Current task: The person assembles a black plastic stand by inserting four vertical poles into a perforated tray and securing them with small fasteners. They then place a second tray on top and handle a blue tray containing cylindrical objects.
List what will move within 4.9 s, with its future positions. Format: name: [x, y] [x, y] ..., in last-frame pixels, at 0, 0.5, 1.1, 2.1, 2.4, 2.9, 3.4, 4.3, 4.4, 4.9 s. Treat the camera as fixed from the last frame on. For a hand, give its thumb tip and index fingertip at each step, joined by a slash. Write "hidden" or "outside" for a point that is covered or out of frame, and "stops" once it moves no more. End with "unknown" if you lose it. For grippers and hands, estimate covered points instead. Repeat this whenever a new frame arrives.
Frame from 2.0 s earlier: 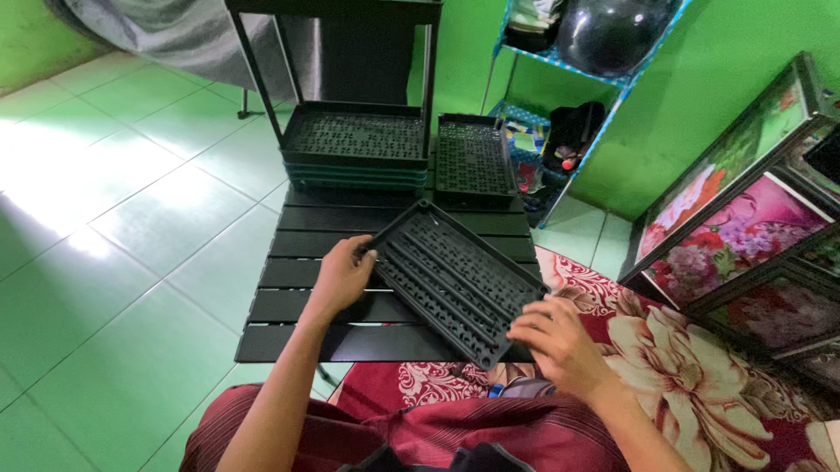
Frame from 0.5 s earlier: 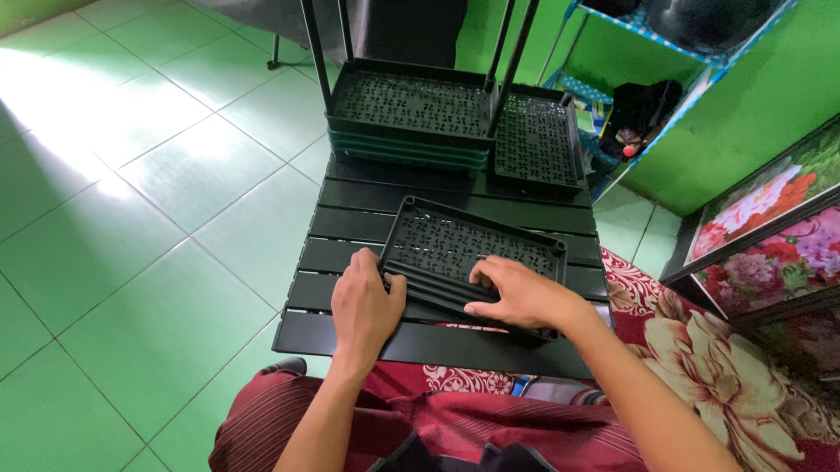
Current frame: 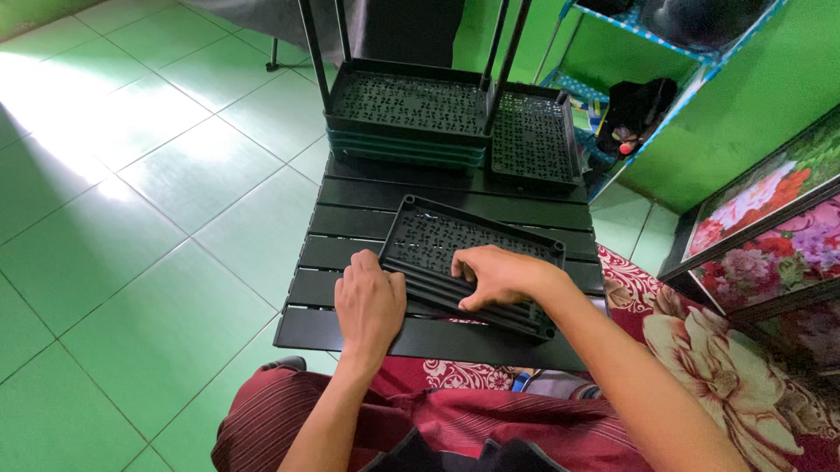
bunch of black poles: [457, 291] [455, 294] [455, 282] [462, 266] [493, 206] [558, 143] [551, 157] stops
black plastic pole: hidden hidden hidden hidden hidden hidden hidden [667, 224] [659, 234] [648, 228]
right hand: [465, 310]/[462, 276] [461, 301]/[465, 261] [463, 297]/[465, 272] [478, 281]/[471, 256] [500, 226]/[511, 211] [543, 154]/[556, 157] [557, 160]/[564, 164] [652, 224]/[645, 224] [650, 230]/[641, 229] [626, 237]/[621, 228]

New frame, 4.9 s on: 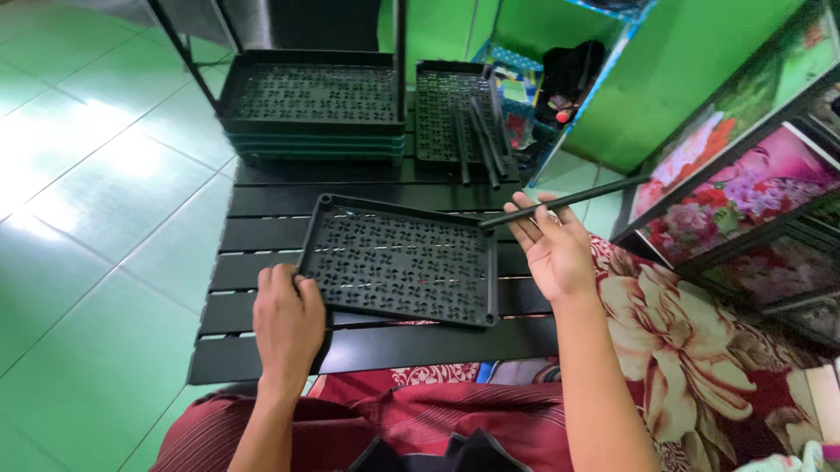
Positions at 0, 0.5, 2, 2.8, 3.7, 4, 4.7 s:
black perforated plastic tray: [400, 261] [416, 267] [410, 268] [409, 268] [421, 264] [425, 265] [434, 272]
black plastic pole: [564, 201] [435, 182] [314, 161] [306, 163] [327, 164] [334, 163] [342, 170]
left hand: [301, 278]/[296, 272] [332, 291]/[312, 305] [333, 221]/[329, 213] [332, 220]/[328, 215] [331, 225]/[325, 219] [341, 235]/[329, 220] [345, 227]/[341, 216]
right hand: [545, 212]/[540, 203] [402, 216]/[411, 213] [290, 142]/[297, 139] [288, 86]/[317, 129] [297, 149]/[323, 184] [308, 163]/[329, 194] [332, 198]/[348, 188]

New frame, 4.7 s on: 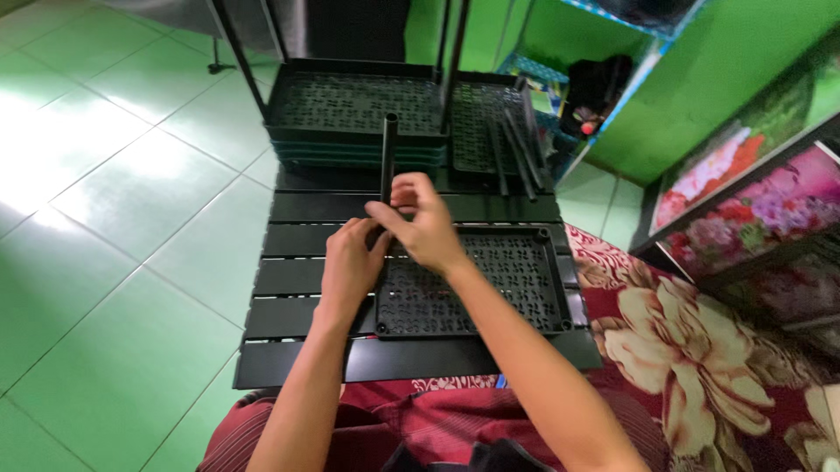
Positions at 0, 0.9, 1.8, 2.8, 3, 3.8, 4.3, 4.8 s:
black perforated plastic tray: [472, 282] [515, 290] [479, 283] [495, 282] [495, 280] [468, 274] [473, 264] [473, 272]
black plastic pole: [387, 177] [445, 156] [388, 178] [413, 178] [417, 173] [391, 175] [380, 151] [380, 151]
black plastic pole: [499, 157] [499, 157] [499, 157] [499, 157] [499, 157] [502, 154] [496, 191] [512, 233]
left hand: [387, 233]/[383, 222] [444, 246]/[432, 217] [411, 230]/[393, 219] [404, 250]/[399, 230] [405, 253]/[400, 243] [390, 231]/[375, 226] [467, 264]/[462, 260] [467, 301]/[458, 288]
right hand: [379, 205]/[394, 196] [597, 260]/[602, 258] [519, 246]/[528, 227] [385, 172]/[402, 207] [394, 166]/[394, 206] [494, 182]/[507, 182] [516, 278]/[498, 267] [476, 264]/[468, 253]

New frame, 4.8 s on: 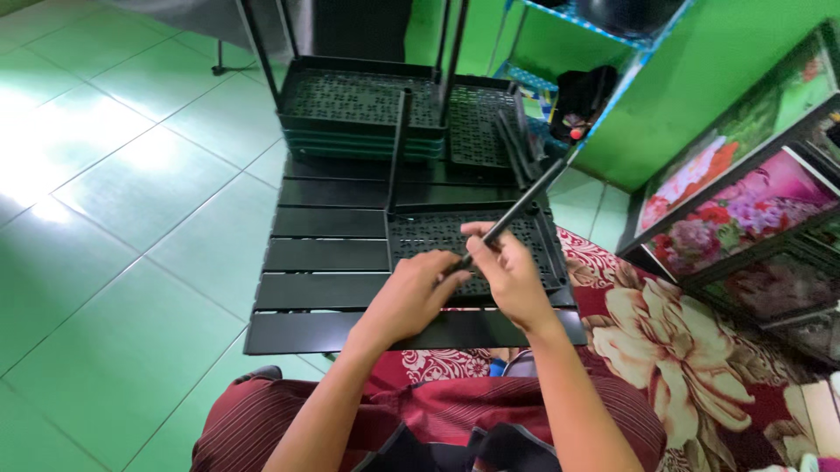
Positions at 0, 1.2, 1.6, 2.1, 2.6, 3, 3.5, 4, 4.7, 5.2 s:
black perforated plastic tray: [472, 252] [458, 239] [460, 235] [461, 239] [456, 231] [447, 222] [403, 206] [368, 183] [427, 187] [428, 185]
black plastic pole: [398, 151] [398, 151] [398, 151] [398, 151] [398, 151] [417, 97] [399, 65] [439, 27] [544, 68] [541, 61]
black plastic pole: [508, 218] [416, 234] [404, 224] [402, 216] [421, 209] [452, 207] [518, 195] [523, 182] [572, 177] [577, 170]
left hand: [468, 277]/[459, 266] [398, 299]/[391, 264] [393, 286]/[392, 269] [393, 286]/[388, 269] [391, 292]/[376, 232] [399, 264]/[377, 215] [371, 239]/[327, 197] [375, 207]/[321, 139] [450, 207]/[426, 130] [451, 193]/[448, 173]
right hand: [475, 245]/[468, 236] [391, 259]/[397, 255] [379, 252]/[385, 251] [377, 207]/[409, 234] [404, 188]/[430, 217] [459, 166]/[458, 212] [572, 164]/[517, 169] [573, 166]/[555, 171] [610, 160]/[597, 171] [684, 145]/[669, 137]

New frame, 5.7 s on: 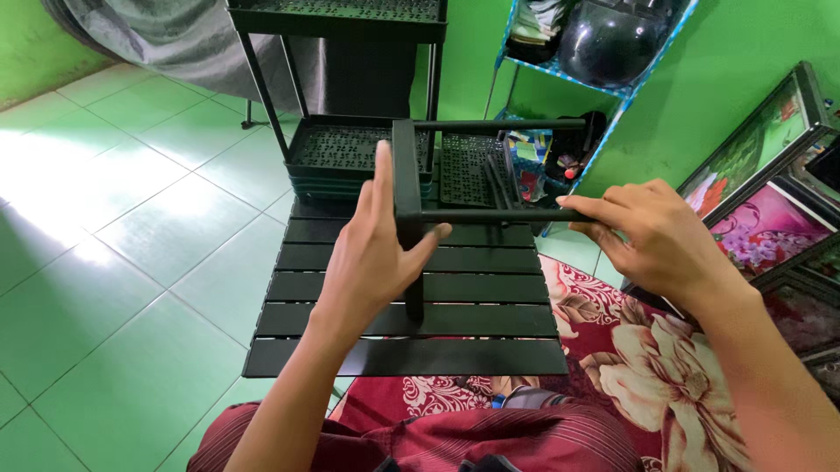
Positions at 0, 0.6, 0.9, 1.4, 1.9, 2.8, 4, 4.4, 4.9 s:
black perforated plastic tray: [411, 226] [408, 221] [412, 222] [409, 220] [417, 222] [415, 220] [409, 268] stops
black plastic pole: [499, 125] [501, 126] [507, 130] [507, 130] [516, 132] [516, 135] [343, 165] [330, 178] [326, 178]
black plastic pole: [528, 215] [518, 213] [521, 220] [519, 217] [532, 220] [522, 220] [330, 233] [321, 263] [316, 261]
left hand: [440, 227]/[384, 140] [424, 228]/[429, 202] [431, 228]/[437, 200] [409, 192]/[434, 174] [421, 191]/[443, 175] [407, 187]/[433, 172] [316, 277]/[335, 259] [316, 285]/[323, 271] [308, 292]/[315, 278]
right hand: [581, 234]/[561, 203] [562, 230]/[582, 219] [563, 236]/[582, 231] [538, 234]/[574, 230] [540, 232]/[578, 229] [521, 229]/[563, 225] [490, 292]/[495, 279] [498, 263]/[505, 264] [508, 227]/[497, 236]

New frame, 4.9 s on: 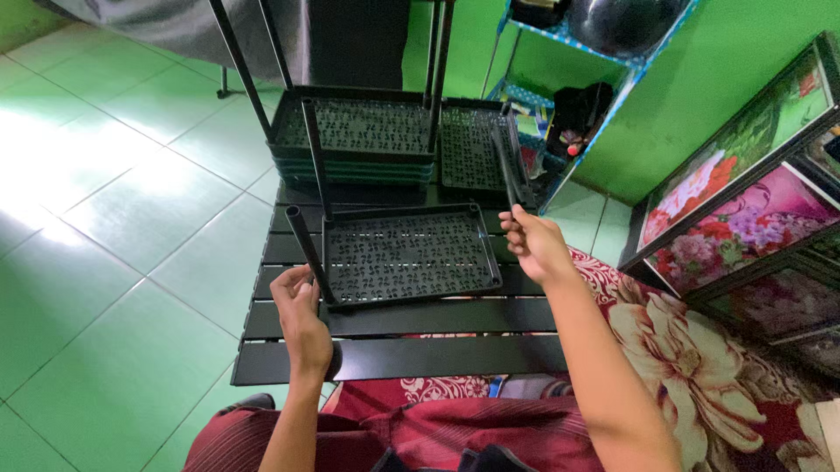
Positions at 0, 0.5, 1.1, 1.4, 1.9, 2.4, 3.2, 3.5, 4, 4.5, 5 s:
black plastic pole: [507, 177] [496, 223] [568, 269] [563, 253] [536, 247] [529, 238] [530, 243] [549, 247] [527, 248] [534, 252] [536, 249]
left hand: [301, 286]/[309, 270] [467, 316]/[450, 286] [511, 330]/[499, 300] [472, 306]/[483, 285] [508, 294]/[499, 281] [503, 288]/[496, 281] [506, 300]/[496, 291] [504, 296]/[500, 284] [497, 301]/[494, 291] [500, 304]/[498, 292] [505, 299]/[496, 286]
right hand: [515, 209]/[502, 218] [500, 309]/[481, 311] [547, 269]/[540, 272] [536, 255]/[536, 256] [511, 258]/[520, 256] [534, 185]/[544, 224] [503, 246]/[524, 265] [519, 237]/[528, 267] [496, 241]/[510, 272] [504, 234]/[510, 269] [552, 179]/[557, 223]

